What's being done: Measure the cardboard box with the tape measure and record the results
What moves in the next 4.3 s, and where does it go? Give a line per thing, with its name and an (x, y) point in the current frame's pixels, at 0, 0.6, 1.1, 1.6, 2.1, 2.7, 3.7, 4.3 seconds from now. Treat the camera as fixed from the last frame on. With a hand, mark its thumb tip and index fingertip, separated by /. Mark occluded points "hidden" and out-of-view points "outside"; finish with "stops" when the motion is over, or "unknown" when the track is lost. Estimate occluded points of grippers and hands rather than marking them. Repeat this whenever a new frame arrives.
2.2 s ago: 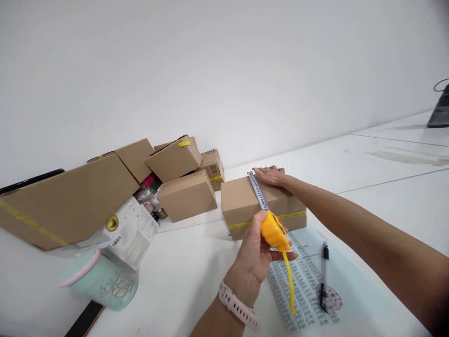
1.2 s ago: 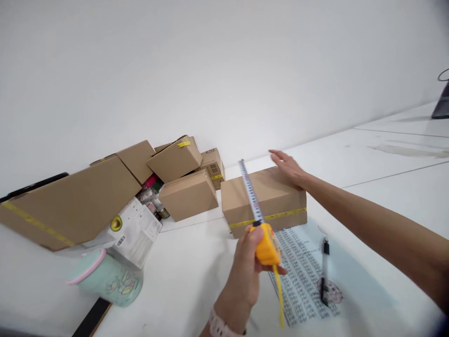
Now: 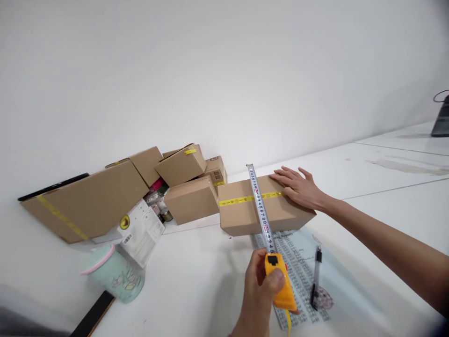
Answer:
yellow tape measure: (279, 279) (293, 297) (304, 305) (273, 288) (278, 319) (210, 217) (217, 195) (240, 194)
left hand: (285, 271)/(280, 257) (292, 287)/(289, 275) (305, 295)/(291, 273) (269, 272)/(269, 259) (287, 332)/(280, 294) (206, 211)/(207, 208) (225, 197)/(212, 183) (292, 263)/(294, 249)
right hand: (285, 186)/(270, 177) (268, 183)/(255, 174) (268, 183)/(255, 178) (265, 179)/(259, 174) (269, 187)/(267, 184) (299, 172)/(296, 178) (301, 261)/(309, 260) unknown

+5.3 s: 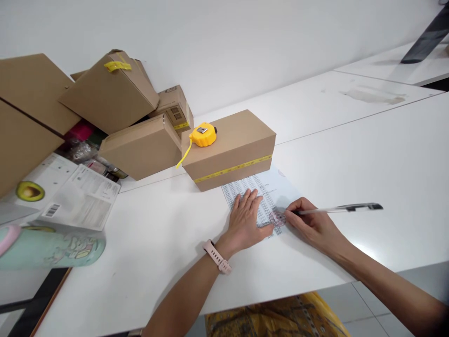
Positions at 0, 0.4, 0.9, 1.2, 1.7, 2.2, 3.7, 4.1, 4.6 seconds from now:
black and clear pen: (337, 210) (322, 207) (314, 210) (311, 209) (311, 210) (311, 209) (315, 209) stops

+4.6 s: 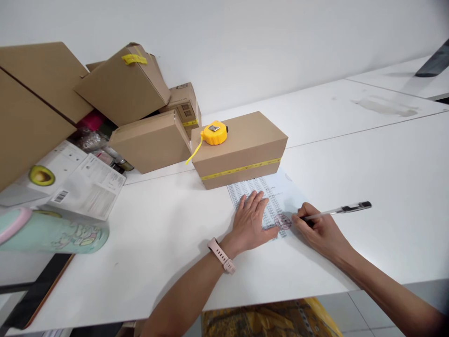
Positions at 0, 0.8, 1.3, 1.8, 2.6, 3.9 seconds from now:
yellow tape measure: (215, 133) (215, 133) (221, 125) (248, 158) (176, 151) (189, 195)
cardboard box with yellow tape stripe: (239, 150) (239, 150) (239, 150) (239, 150) (239, 150) (281, 195)
black and clear pen: (333, 212) (362, 258) stops
left hand: (280, 229)/(269, 200) (241, 175)/(242, 161) (231, 123)/(217, 118) (250, 142)/(235, 138) (167, 136)/(171, 140) (173, 181)/(185, 182)
right hand: (292, 216)/(302, 225) (312, 196)/(299, 180) (328, 186)/(322, 176) (276, 144)/(277, 166) (271, 117)/(275, 125) (308, 146)/(305, 158)

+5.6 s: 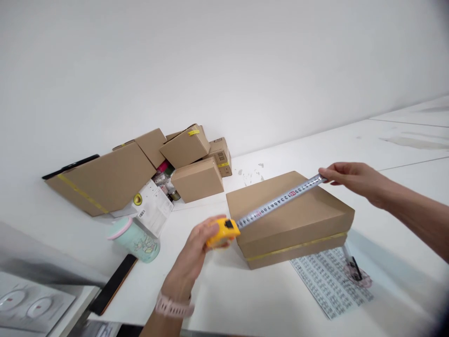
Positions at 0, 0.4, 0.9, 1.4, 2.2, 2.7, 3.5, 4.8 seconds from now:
yellow tape measure: (224, 231) (325, 301) (380, 298) (359, 302) (221, 247) (213, 218) (250, 256) (247, 258)
cardboard box with yellow tape stripe: (289, 219) (289, 219) (289, 219) (289, 219) (289, 219) (279, 214) (276, 205) (274, 190)
left hand: (222, 225)/(229, 220) (321, 302)/(320, 279) (396, 292)/(367, 276) (365, 304)/(343, 278) (221, 244)/(210, 226) (211, 215)/(214, 204) (248, 236)/(258, 240) (240, 238)/(258, 244)
right hand: (314, 169)/(324, 180) (267, 170)/(281, 175) (261, 180)/(272, 182) (271, 160)/(273, 166) (323, 221)/(315, 191) (311, 190)/(310, 182) (286, 198)/(278, 168) (275, 162)/(275, 166)

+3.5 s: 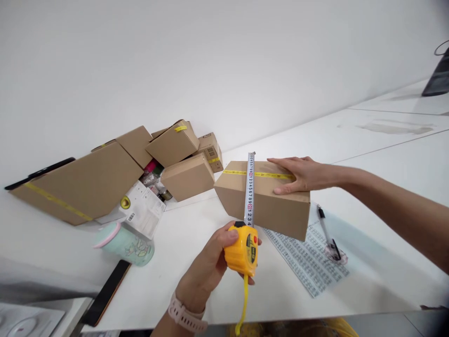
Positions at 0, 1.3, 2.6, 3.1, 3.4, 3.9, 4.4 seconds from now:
yellow tape measure: (242, 249) (240, 251) (234, 242) (272, 272) (262, 218) (240, 181) (261, 162)
cardboard box with yellow tape stripe: (265, 197) (274, 163) stops
black and clear pen: (328, 232) (328, 232) (328, 232) (328, 232) (323, 216) (321, 205) (345, 233)
printed report sheet: (314, 253) (314, 253) (314, 253) (314, 253) (314, 253) (312, 237) (317, 248)
left hand: (239, 229)/(250, 232) (231, 233)/(250, 237) (241, 245)/(235, 225) (283, 296)/(261, 237) (271, 230)/(238, 188) (254, 195)/(246, 175) (271, 177)/(267, 157)
right hand: (275, 188)/(266, 161) (263, 154)/(264, 159) (309, 165)/(305, 158) (300, 164)/(294, 165) (290, 203)/(282, 197) (313, 221)/(306, 211) (332, 252)/(325, 233)

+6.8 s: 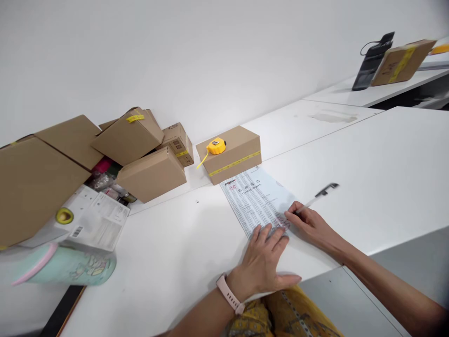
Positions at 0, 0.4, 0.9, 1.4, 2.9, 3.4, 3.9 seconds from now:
black and clear pen: (314, 199) (319, 207) (313, 200) (323, 205) (324, 213) stops
left hand: (304, 282)/(290, 239) (305, 283)/(291, 240) (300, 274)/(292, 240) stops
right hand: (284, 212)/(287, 219) (283, 212)/(283, 215) (284, 210)/(285, 213) (286, 214)/(289, 215) (286, 220)/(297, 227) stops

